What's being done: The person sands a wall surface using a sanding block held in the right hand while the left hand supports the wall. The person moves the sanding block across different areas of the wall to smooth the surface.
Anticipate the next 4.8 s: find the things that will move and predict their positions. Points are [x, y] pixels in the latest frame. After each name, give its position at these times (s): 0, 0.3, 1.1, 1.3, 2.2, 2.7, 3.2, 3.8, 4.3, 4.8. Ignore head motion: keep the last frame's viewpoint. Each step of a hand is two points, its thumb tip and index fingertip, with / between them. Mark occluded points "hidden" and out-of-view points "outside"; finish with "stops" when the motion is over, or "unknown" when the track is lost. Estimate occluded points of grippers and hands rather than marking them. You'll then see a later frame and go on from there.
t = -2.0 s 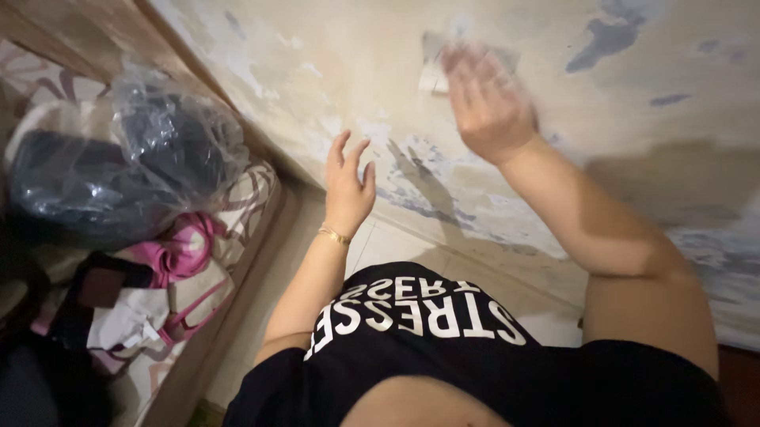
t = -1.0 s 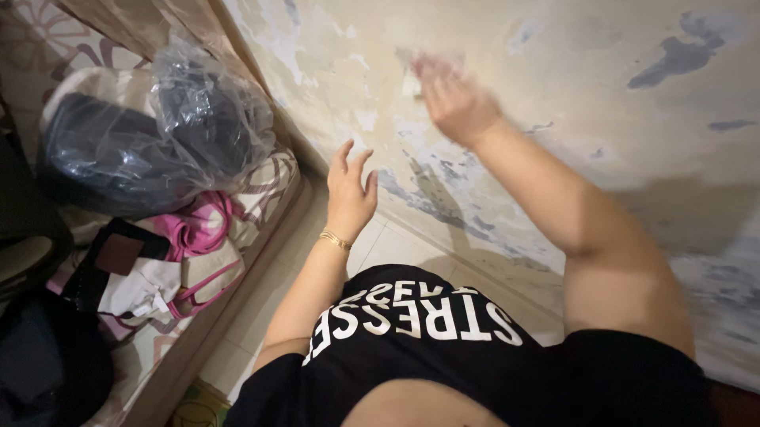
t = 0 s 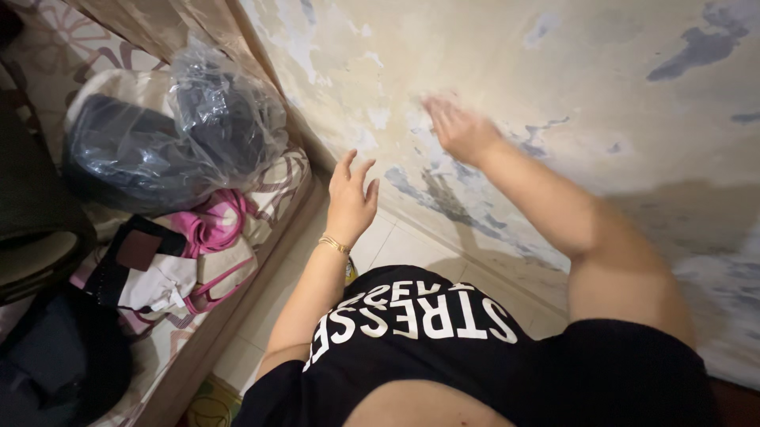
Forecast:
folded sandpaper sheet: [439, 109] [433, 140] [444, 138] [434, 139] [425, 107] [432, 115] [440, 114] [508, 116] [669, 213] [686, 211]
left hand: [376, 182]/[372, 160] [386, 185]/[384, 161] [392, 184]/[388, 162] [395, 186]/[392, 163] [391, 184]/[387, 162] [393, 184]/[391, 161] [390, 183]/[387, 159] [405, 181]/[402, 157] [486, 177]/[500, 151] [500, 158]/[522, 136]
right hand: [440, 128]/[431, 102] [444, 159]/[430, 134] [448, 154]/[442, 130] [432, 157]/[426, 130] [430, 135]/[426, 108] [433, 142]/[430, 115] [440, 137]/[440, 111] [514, 144]/[509, 117] [661, 212]/[662, 205] [690, 207]/[707, 190]

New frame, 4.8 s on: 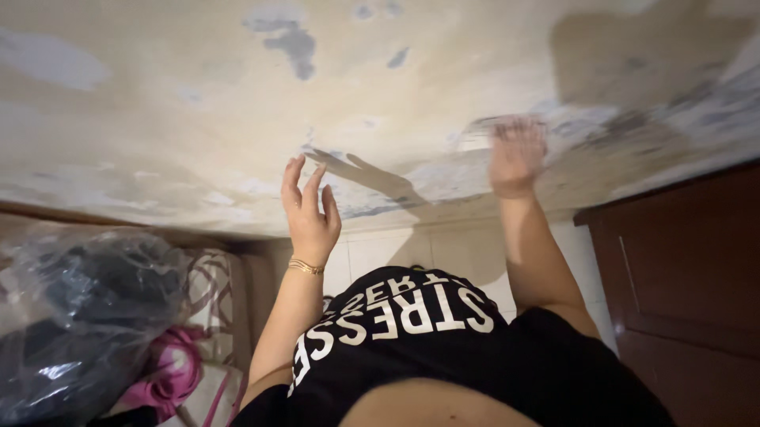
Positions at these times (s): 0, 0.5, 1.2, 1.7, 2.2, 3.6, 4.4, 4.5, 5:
folded sandpaper sheet: [501, 133] [617, 121] [620, 111] [594, 131] [603, 118] [466, 187] [590, 93] [575, 101] [589, 105]
left hand: [327, 187]/[325, 163] [353, 186]/[364, 167] [358, 185]/[353, 161] [375, 185]/[358, 156] [373, 186]/[362, 152] [433, 184]/[432, 180] [374, 161]/[322, 131] [376, 164]/[325, 137] [377, 161]/[328, 138]
right hand: [502, 128]/[501, 110] [594, 133]/[627, 111] [590, 123]/[621, 104] [577, 134]/[606, 114] [585, 122]/[616, 105] [486, 199]/[467, 174] [550, 113]/[588, 84] [534, 120]/[566, 91] [545, 123]/[579, 94]

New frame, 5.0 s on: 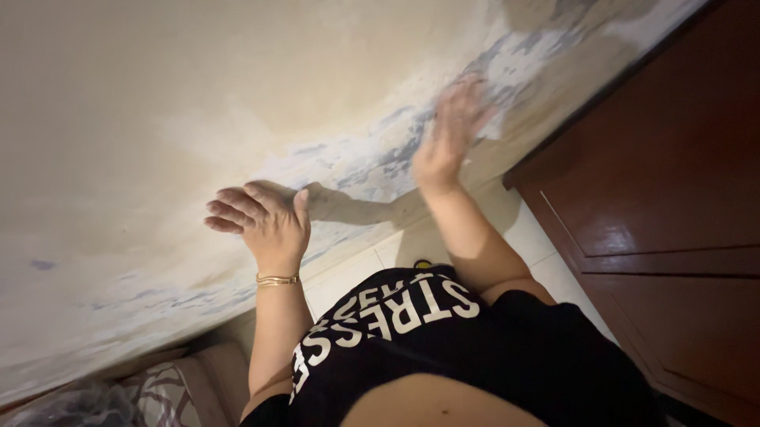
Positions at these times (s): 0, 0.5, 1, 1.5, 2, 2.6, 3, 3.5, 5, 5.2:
folded sandpaper sheet: [463, 93] [473, 84] [477, 72] [478, 69] [480, 64] [514, 23] [470, 33] [496, 32] [406, 43] [484, 38]
left hand: [304, 194]/[244, 187] [308, 197]/[251, 187] [305, 196]/[247, 189] [303, 197]/[247, 188] [308, 197]/[250, 189] [299, 200]/[242, 194] [289, 199]/[232, 195] [293, 209]/[243, 191] [300, 193]/[253, 181] [299, 196]/[252, 183]
right hand: [435, 118]/[450, 86] [447, 108]/[462, 76] [447, 100]/[465, 68] [451, 99]/[472, 66] [455, 98]/[465, 67] [487, 48]/[511, 11] [458, 58]/[471, 18] [477, 57]/[494, 21] [406, 54]/[423, 21] [461, 60]/[485, 24]

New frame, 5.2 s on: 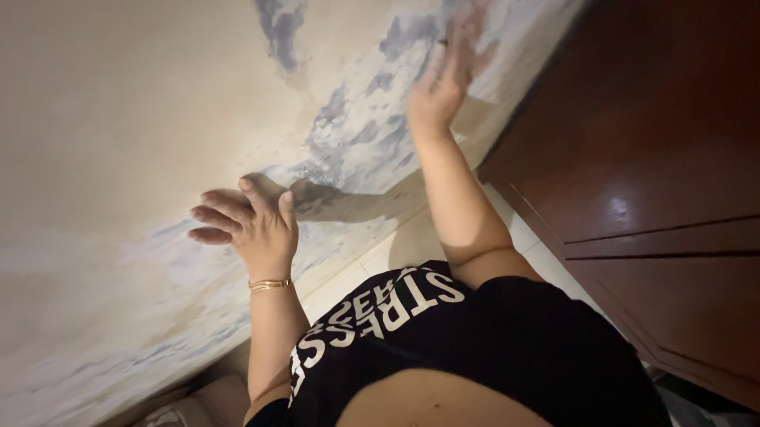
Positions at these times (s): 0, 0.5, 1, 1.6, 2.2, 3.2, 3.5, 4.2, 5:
folded sandpaper sheet: [458, 24] [447, 49] [442, 44] [462, 39] [488, 32] [484, 44] [496, 40] [457, 53] [487, 70]
left hand: [289, 197]/[240, 186] [286, 195]/[238, 184] [287, 196]/[238, 183] [287, 199]/[240, 187] [287, 198]/[239, 187] [280, 198]/[230, 190] [279, 199]/[229, 189] [293, 198]/[247, 179] [343, 156]/[341, 130]
right hand: [438, 47]/[458, 10] [434, 71]/[442, 38] [428, 65]/[440, 31] [450, 48]/[463, 16] [473, 42]/[499, 15] [470, 59]/[484, 34] [488, 53]/[496, 35] [454, 64]/[461, 41] [479, 77]/[487, 63]

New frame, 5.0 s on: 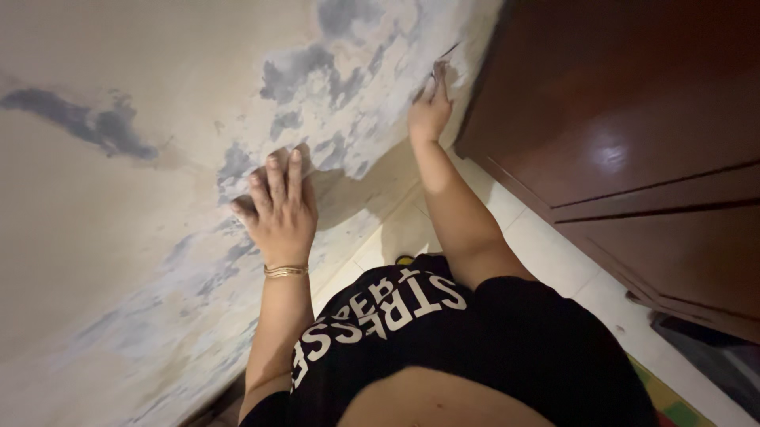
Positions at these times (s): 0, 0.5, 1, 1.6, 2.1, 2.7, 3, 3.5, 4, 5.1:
folded sandpaper sheet: [442, 64] [436, 81] [432, 63] [433, 59] [426, 51] [428, 51] [427, 66] [424, 82] [434, 72] [416, 106]
right hand: [434, 72]/[442, 56] [430, 79]/[436, 62] [418, 76]/[423, 53] [417, 72]/[422, 49] [416, 65]/[421, 39] [416, 65]/[422, 39] [423, 61]/[429, 42] [421, 78]/[415, 80] [426, 73]/[426, 66] [408, 109]/[417, 86]

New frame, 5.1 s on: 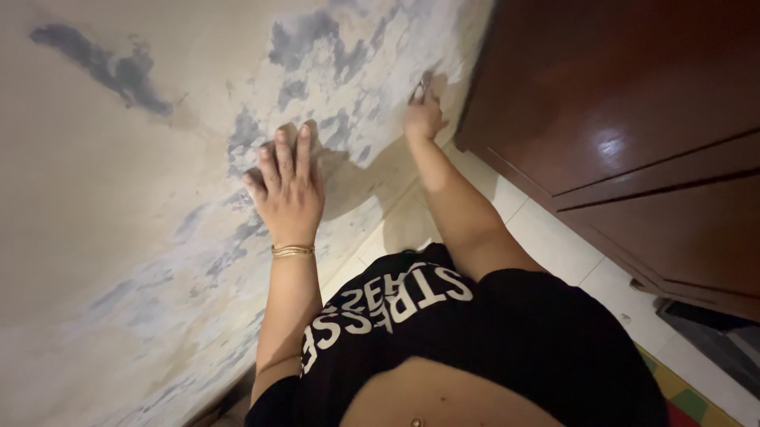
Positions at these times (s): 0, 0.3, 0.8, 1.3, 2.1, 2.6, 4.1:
folded sandpaper sheet: [423, 88] [386, 34] [385, 63] [399, 77] [404, 60] hidden hidden
left hand: [314, 160]/[300, 135] [313, 161]/[300, 136] [317, 164]/[303, 136] [316, 159]/[305, 135] [318, 167]/[289, 142] [317, 168]/[290, 143] [306, 173]/[273, 153]
right hand: [414, 91]/[423, 67] [387, 70]/[385, 40] [371, 85]/[374, 58] [387, 91]/[395, 68] [396, 90]/[398, 52] [369, 74]/[357, 38] [345, 23]/outside

